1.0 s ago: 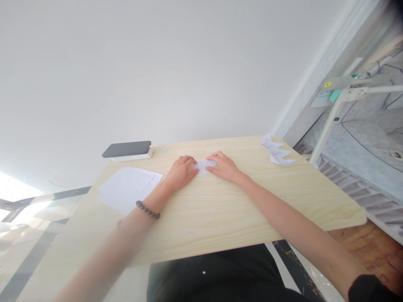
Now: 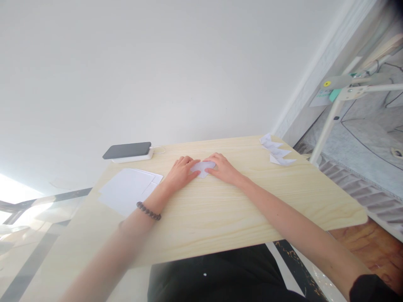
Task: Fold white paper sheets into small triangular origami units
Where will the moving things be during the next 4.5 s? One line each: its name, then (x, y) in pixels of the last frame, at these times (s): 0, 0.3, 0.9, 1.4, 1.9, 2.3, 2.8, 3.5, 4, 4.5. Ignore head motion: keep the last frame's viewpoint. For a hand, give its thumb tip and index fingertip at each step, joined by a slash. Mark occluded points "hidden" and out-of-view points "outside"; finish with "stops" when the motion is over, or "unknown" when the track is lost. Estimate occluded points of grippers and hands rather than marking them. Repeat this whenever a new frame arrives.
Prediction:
left hand: (198, 172)/(201, 161) (199, 173)/(201, 168) (200, 173)/(201, 171) (197, 170)/(192, 173) (196, 169)/(195, 164) (199, 169)/(195, 164) (200, 168)/(197, 164) (195, 170)/(197, 167) stops
right hand: (207, 169)/(203, 162) (207, 170)/(204, 168) (210, 170)/(204, 172) (213, 167)/(211, 168) (209, 170)/(209, 167) (206, 170)/(205, 160) (206, 168)/(204, 161) (213, 165)/(211, 158) (206, 170)/(203, 163) (213, 171)/(202, 161)

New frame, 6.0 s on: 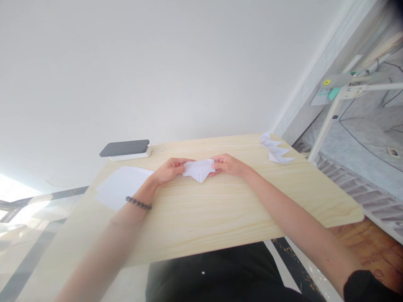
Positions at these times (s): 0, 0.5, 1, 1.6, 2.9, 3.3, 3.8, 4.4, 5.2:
right hand: (211, 168)/(205, 169) (207, 170)/(206, 171) (208, 166)/(207, 169) (209, 161)/(211, 166) (211, 164)/(205, 165) (209, 163)/(202, 163) (210, 162)/(204, 161) (210, 163)/(204, 160) (203, 169)/(192, 169)

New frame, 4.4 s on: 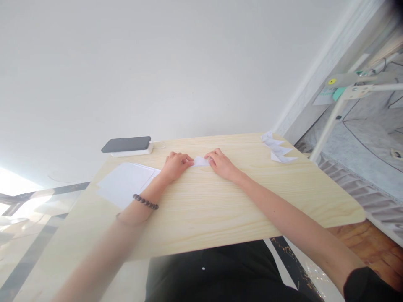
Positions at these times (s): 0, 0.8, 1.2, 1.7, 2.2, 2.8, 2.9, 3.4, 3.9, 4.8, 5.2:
left hand: (193, 163)/(193, 161) (190, 163)/(193, 160) (190, 164)/(194, 160) (189, 164)/(195, 159) (195, 166)/(200, 164) (197, 165)/(199, 164) (198, 165)/(200, 165) (197, 165)/(199, 167) (190, 162)/(192, 163) (199, 166)/(200, 166) (199, 166)/(201, 166)
right hand: (212, 161)/(205, 158) (204, 167)/(194, 167) (209, 165)/(202, 168) (216, 163)/(212, 168) (212, 165)/(209, 165) (209, 163)/(206, 165) (208, 164)/(205, 166) (205, 164)/(202, 167) (214, 160)/(212, 161) (206, 165)/(204, 167) (206, 166)/(208, 167)

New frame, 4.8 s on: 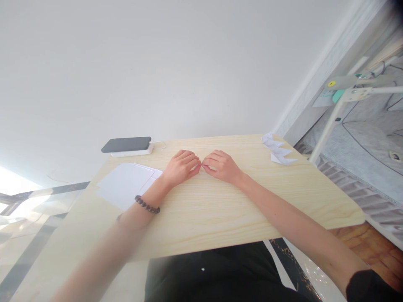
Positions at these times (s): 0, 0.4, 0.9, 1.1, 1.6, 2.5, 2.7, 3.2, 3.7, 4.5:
left hand: (199, 166)/(201, 167) (199, 167)/(201, 167) (195, 164)/(196, 164) (192, 162)/(193, 163) (196, 165)/(199, 164) (188, 159)/(191, 159) (189, 158)/(190, 158) (196, 166)/(196, 163) (196, 168)/(198, 160) (196, 166)/(198, 164)
right hand: (206, 166)/(204, 168) (207, 167)/(208, 168) (207, 167)/(215, 166) (211, 165)/(217, 164) (208, 164)/(207, 165) (216, 159)/(215, 159) (217, 158)/(215, 159) (214, 162)/(208, 163) (210, 167)/(206, 163) (209, 167)/(207, 167)

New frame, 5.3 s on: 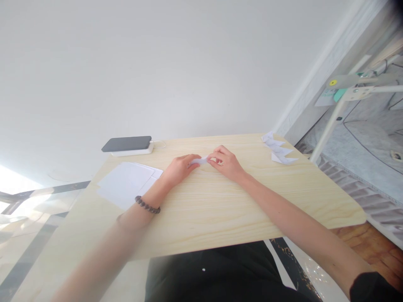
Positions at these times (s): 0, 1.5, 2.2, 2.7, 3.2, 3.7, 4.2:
left hand: (198, 165)/(201, 159) (201, 165)/(204, 164) (201, 165)/(203, 166) (198, 166)/(204, 162) (193, 163)/(201, 155) (196, 163)/(197, 155) (194, 164)/(192, 162)

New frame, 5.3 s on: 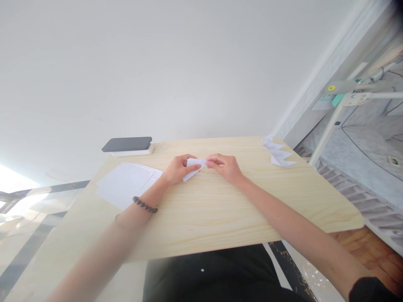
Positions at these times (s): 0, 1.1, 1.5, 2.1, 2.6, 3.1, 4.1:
folded white paper: (195, 167) (188, 175) (190, 175) stops
left hand: (200, 166)/(199, 164) (198, 166)/(197, 171) (200, 166)/(199, 169) (201, 169)/(200, 174) stops
right hand: (210, 163)/(206, 163) (205, 170)/(202, 170) (205, 169)/(206, 175) (208, 172)/(206, 179) stops

